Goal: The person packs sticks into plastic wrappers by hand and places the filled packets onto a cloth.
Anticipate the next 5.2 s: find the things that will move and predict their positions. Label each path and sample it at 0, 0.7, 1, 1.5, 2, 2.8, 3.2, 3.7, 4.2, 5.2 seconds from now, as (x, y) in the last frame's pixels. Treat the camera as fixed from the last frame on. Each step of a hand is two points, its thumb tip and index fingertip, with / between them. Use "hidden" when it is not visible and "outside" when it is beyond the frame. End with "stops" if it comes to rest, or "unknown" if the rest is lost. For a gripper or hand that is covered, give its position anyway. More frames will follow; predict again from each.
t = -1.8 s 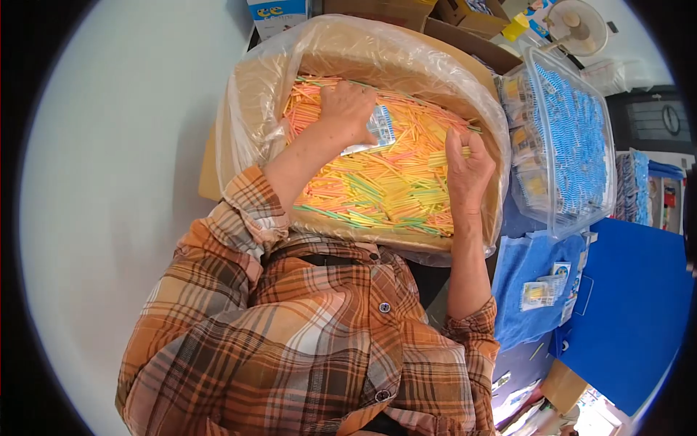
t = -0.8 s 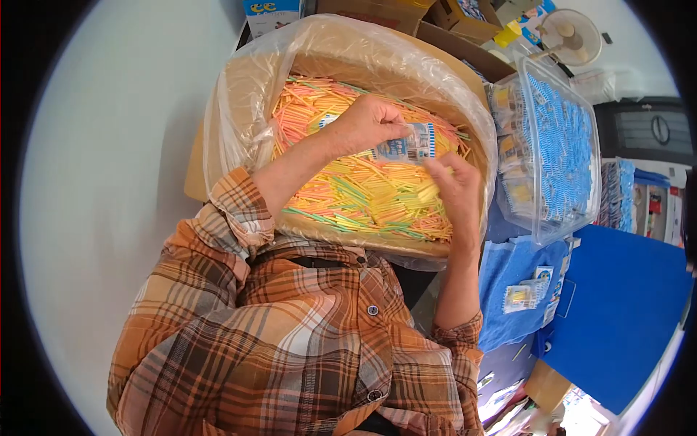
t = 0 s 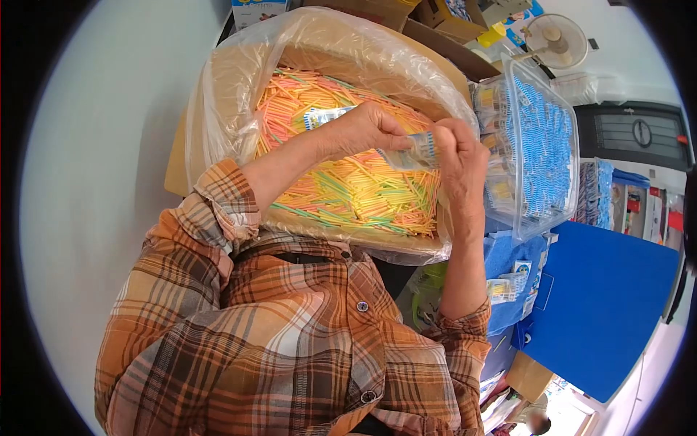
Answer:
clear wrapper with blue striped ends: (409, 152) (509, 286) stops
clear wrapper with blue striped ends: (326, 118) (326, 118) (326, 118) (326, 118) (326, 118) (326, 118) (326, 118) (326, 118) (326, 118) (356, 131)
bundle of yellow sticks: hidden hidden hidden hidden hidden (408, 147) (404, 138) (390, 107) (395, 137) hidden
left hand: (408, 147)/(407, 148) (397, 137)/(396, 133) (393, 112)/(395, 108) (396, 102)/(398, 100) (396, 106)/(398, 105) (397, 156)/(402, 134) (416, 154)/(408, 164) (406, 114)/(398, 131) (407, 142)/(404, 158) (370, 136)/(368, 100)
right hand: (434, 129)/(438, 130) (512, 290)/(521, 287) (487, 220)/(489, 215) (415, 130)/(416, 129) (414, 128)/(415, 127) (408, 149)/(413, 141) (417, 122)/(417, 128) (415, 179)/(419, 179) (398, 156)/(401, 158) (425, 136)/(430, 152)

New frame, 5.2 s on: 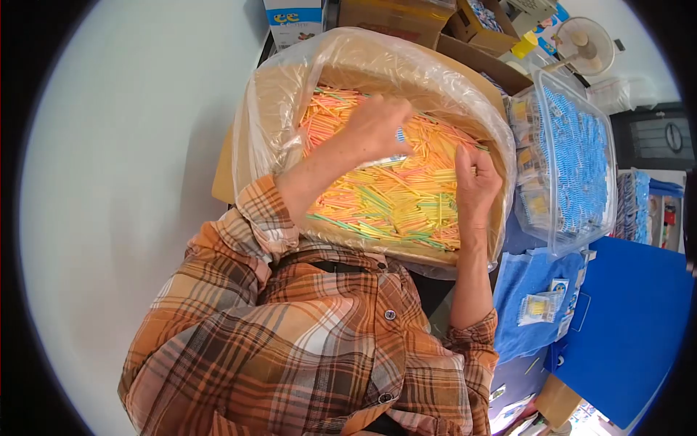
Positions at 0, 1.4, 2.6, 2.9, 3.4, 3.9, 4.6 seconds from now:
clear wrapper with blue striped ends: (393, 147) (417, 151) (440, 164) (444, 164) (490, 213) (541, 305) (529, 299)
bundle of yellow sticks: hidden (435, 195) (471, 174) (463, 163) (465, 210) (534, 310) hidden
left hand: (407, 152)/(404, 117) (425, 147)/(421, 144) (435, 165)/(439, 159) (437, 168)/(436, 167) (440, 172)/(440, 173) (428, 136)/(425, 133) (428, 119)/(429, 119)
right hand: (460, 151)/(465, 167) (437, 164)/(445, 183) (476, 135)/(475, 157) (466, 133)/(474, 148) (484, 216)/(493, 202) (552, 301)/(559, 298) (446, 154)/(450, 148)

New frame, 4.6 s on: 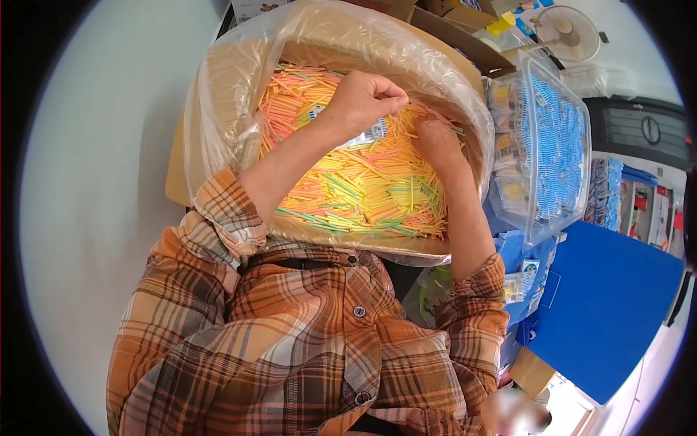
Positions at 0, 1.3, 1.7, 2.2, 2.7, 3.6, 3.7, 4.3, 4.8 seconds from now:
bundle of yellow-orange sticks: hidden (402, 113) (399, 110) (415, 145) (394, 125) (400, 140) (400, 135) (393, 154) hidden
left hand: (405, 102)/(405, 102) (419, 125)/(402, 138) (414, 120)/(406, 139) (425, 151)/(419, 162) (417, 127)/(401, 142) (421, 135)/(419, 155) (419, 134)/(416, 151) (413, 143)/(421, 143) (414, 200)/(424, 173)
right hand: (417, 135)/(422, 129) (420, 169)/(430, 167) (431, 182)/(434, 184) (425, 156)/(428, 164) (405, 141)/(403, 139) (415, 145)/(418, 147) (413, 149)/(423, 134) (383, 179)/(398, 121) (398, 144)/(407, 154)

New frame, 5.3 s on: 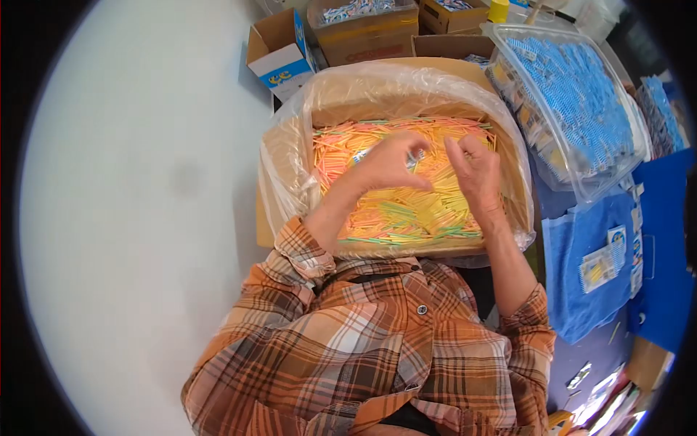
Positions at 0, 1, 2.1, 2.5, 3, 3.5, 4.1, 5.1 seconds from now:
clear wrapper with blue striped ends: (412, 159) (425, 155) (455, 152) (453, 162) (458, 170) (451, 170) (452, 168) (585, 263)
bundle of yellow-orange sticks: hidden hidden hidden hidden (456, 166) (460, 165) (434, 183) (583, 272)
left hand: (424, 187)/(421, 150) (422, 145)/(425, 150) (431, 143)/(437, 150) (435, 155)/(438, 158) (442, 174)/(445, 167) (442, 174)/(442, 169) (444, 166)/(446, 170) (377, 141)/(368, 144)
right hand: (446, 143)/(458, 157) (433, 168)/(440, 169) (457, 179)/(466, 186) (453, 178)/(460, 184) (461, 126)/(472, 147) (467, 129)/(479, 142) (452, 164)/(460, 150) (489, 178)/(494, 174)

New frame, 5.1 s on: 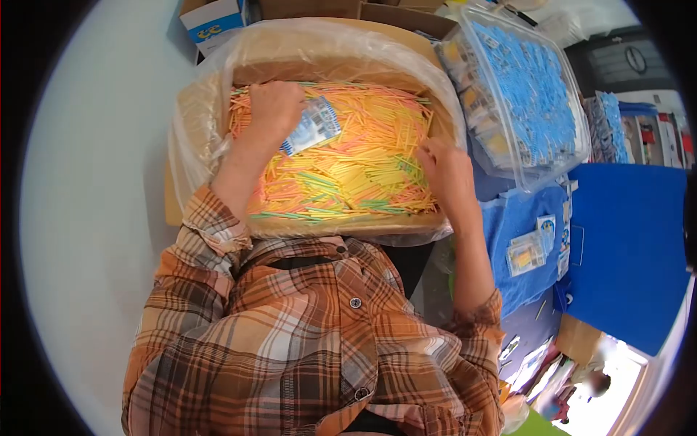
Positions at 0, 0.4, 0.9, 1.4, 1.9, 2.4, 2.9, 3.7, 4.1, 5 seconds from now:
clear wrapper with blue striped ends: (311, 124) (340, 96) (342, 88) (372, 193) (377, 186) (384, 137) (397, 144) (389, 138) (527, 254) (513, 257)
bundle of orange sticks: hidden hidden hidden hidden (391, 144) (411, 150) (434, 158) (382, 149) (521, 258) (503, 257)
left hand: (302, 104)/(292, 107) (335, 85)/(336, 85) (343, 81)/(345, 79) (364, 184)/(363, 176) (380, 177)/(380, 173) (385, 131)/(377, 142) (385, 145)/(389, 140) (386, 132)/(391, 137) (385, 143)/(383, 138) (497, 260)/(530, 219)
right hand: (425, 155)/(430, 151) (382, 156)/(383, 150) (385, 158)/(384, 155) (395, 168)/(393, 162) (396, 142)/(389, 120) (409, 155)/(422, 164) (427, 115)/(437, 138) (393, 126)/(403, 118) (538, 250)/(539, 246) (546, 239)/(546, 236)

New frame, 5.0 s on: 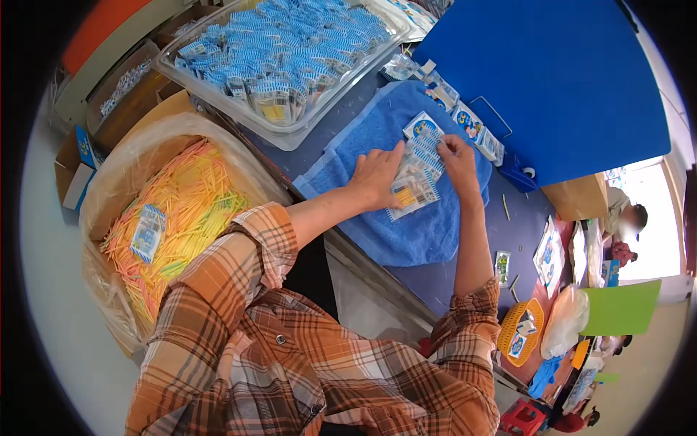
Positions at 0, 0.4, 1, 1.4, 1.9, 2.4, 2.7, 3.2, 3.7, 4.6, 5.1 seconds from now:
stack of filled packets: (416, 180) (412, 185) (414, 150) (277, 75) hidden hidden hidden hidden hidden hidden hidden
clear wrapper with blue striped ends: (148, 232) (148, 232) hidden hidden hidden (162, 228) (163, 229) (157, 232) (150, 219) (183, 223) (174, 220)
bundle of yellow sticks: hidden hidden hidden hidden hidden hidden hidden hidden (217, 186) (223, 179) (186, 179)
left hand: (398, 206)/(399, 143) (399, 205)/(407, 153) (265, 99)/(296, 63) (291, 76)/(303, 57) (284, 44)/(290, 23) (172, 232)/(158, 208) (175, 235)/(158, 209) (161, 223)/(152, 213) (157, 205)/(163, 212) (202, 218)/(205, 211) (195, 210)/(199, 206)
right hand: (440, 145)/(439, 142) (406, 202)/(423, 162) (414, 166)/(428, 133) (291, 96)/(293, 53) (297, 112)/(289, 82) (240, 209)/(243, 209) (236, 216)/(237, 218) (236, 217)/(238, 218) (218, 197)/(224, 200) (218, 166)/(222, 167) (181, 192)/(184, 187)

